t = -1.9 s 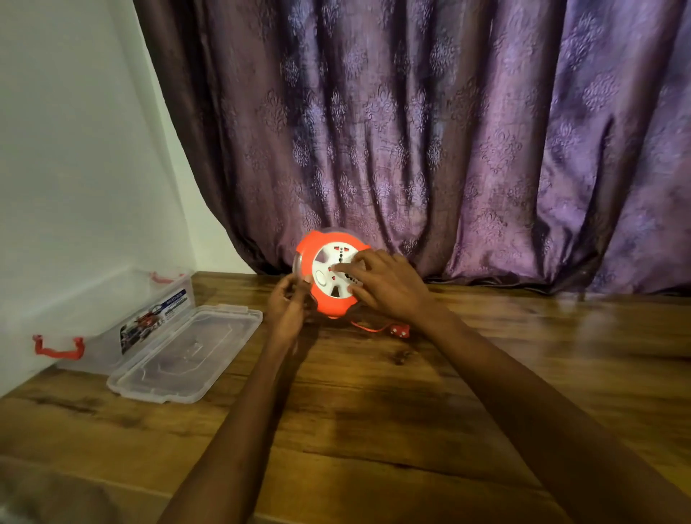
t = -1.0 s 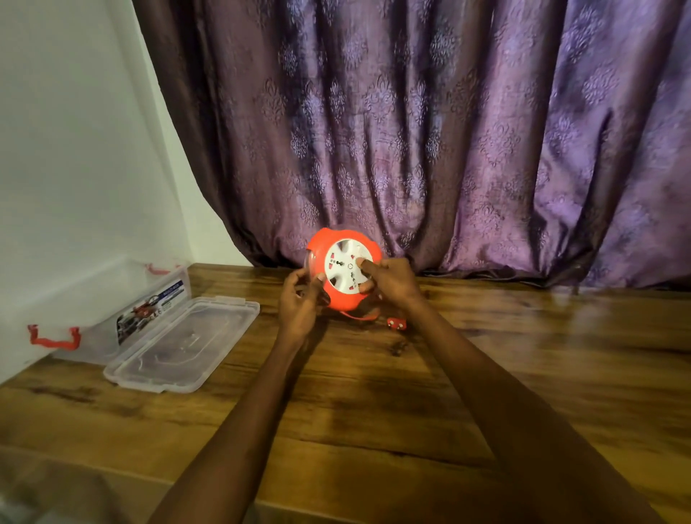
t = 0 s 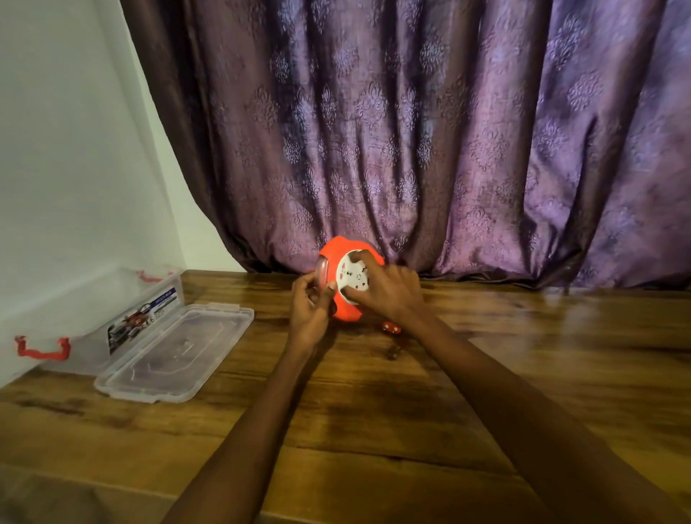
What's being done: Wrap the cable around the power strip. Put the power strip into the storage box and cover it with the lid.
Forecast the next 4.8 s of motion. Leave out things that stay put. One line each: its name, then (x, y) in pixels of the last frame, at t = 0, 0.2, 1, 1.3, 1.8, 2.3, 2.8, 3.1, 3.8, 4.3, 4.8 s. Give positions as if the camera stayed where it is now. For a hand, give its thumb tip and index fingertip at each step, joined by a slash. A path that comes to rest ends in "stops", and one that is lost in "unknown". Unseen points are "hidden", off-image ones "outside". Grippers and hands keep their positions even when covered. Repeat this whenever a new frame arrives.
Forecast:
orange and white round power strip reel: (351, 278) (350, 277) (333, 286) (339, 273) (323, 271) (338, 294) (337, 275) (340, 275) (339, 290) (336, 290) (357, 330)
left hand: (332, 283)/(322, 277) (336, 286)/(322, 277) (306, 276)/(309, 281) (320, 278)/(312, 274) (296, 274)/(297, 278) (313, 281)/(318, 286) (325, 283)/(315, 281) (330, 280)/(315, 276) (315, 281)/(316, 283) (306, 277)/(310, 285) (331, 304)/(338, 311)
right hand: (346, 288)/(357, 257) (350, 257)/(353, 281) (350, 287)/(321, 295) (336, 285)/(346, 251) (345, 271)/(344, 266) (352, 299)/(324, 295) (329, 267)/(350, 262) (342, 256)/(348, 279) (361, 300)/(333, 288) (361, 276)/(353, 254) (360, 299)/(359, 305)

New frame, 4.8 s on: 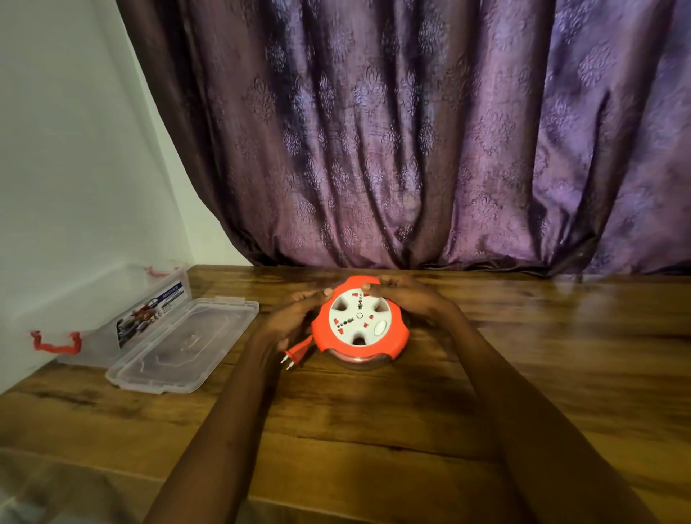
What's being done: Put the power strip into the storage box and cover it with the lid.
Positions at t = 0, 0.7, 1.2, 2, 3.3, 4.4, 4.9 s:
orange and white round power strip reel: (360, 321) (275, 292) (268, 282) (405, 233) (403, 286) stops
clear storage box with red latches: (112, 319) (112, 319) (119, 291) (387, 296) (399, 299) stops
clear plastic lid: (186, 344) (186, 344) (186, 344) (186, 344) (186, 344) (352, 238) (399, 208)
left hand: (333, 295)/(341, 302) (122, 315)/(71, 305) (112, 297)/(100, 298) (335, 292)/(331, 290) (355, 299)/(348, 275) (373, 271)/(371, 259) (329, 221)/(317, 196)
right hand: (362, 289)/(361, 295) (304, 275)/(302, 292) (294, 271)/(290, 287) (434, 220)/(438, 223) (428, 271)/(426, 265) (433, 259)/(411, 224) (465, 220)/(468, 205)

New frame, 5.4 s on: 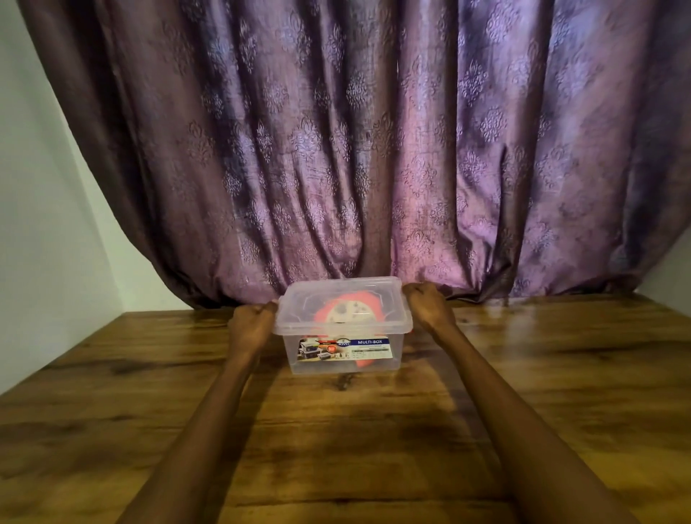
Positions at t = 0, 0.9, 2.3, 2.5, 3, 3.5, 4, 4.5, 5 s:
orange and white round power strip reel: (350, 320) (350, 320) (350, 319) (350, 319) (346, 319) (268, 318) (108, 345) (22, 353) (24, 354)
clear storage box with red latches: (344, 338) (345, 338) (346, 335) (346, 335) (343, 336) (263, 336) (94, 363) (13, 374) (17, 373)
clear plastic lid: (343, 305) (344, 307) (345, 305) (345, 305) (340, 306) (259, 309) (96, 340) (15, 351) (14, 352)
left hand: (272, 300)/(273, 318) (280, 310)/(294, 310) (294, 310)/(297, 293) (292, 310)/(292, 294) (325, 326)/(310, 310) (251, 345)/(235, 335) (92, 377)/(65, 357) (9, 386)/outside (11, 382)/outside
right hand: (407, 286)/(404, 305) (405, 299)/(398, 305) (391, 307)/(391, 291) (390, 306)/(391, 287) (351, 318)/(363, 297) (304, 319)/(301, 293) (149, 341)/(160, 308) (64, 353)/(87, 315) (59, 354)/(82, 314)

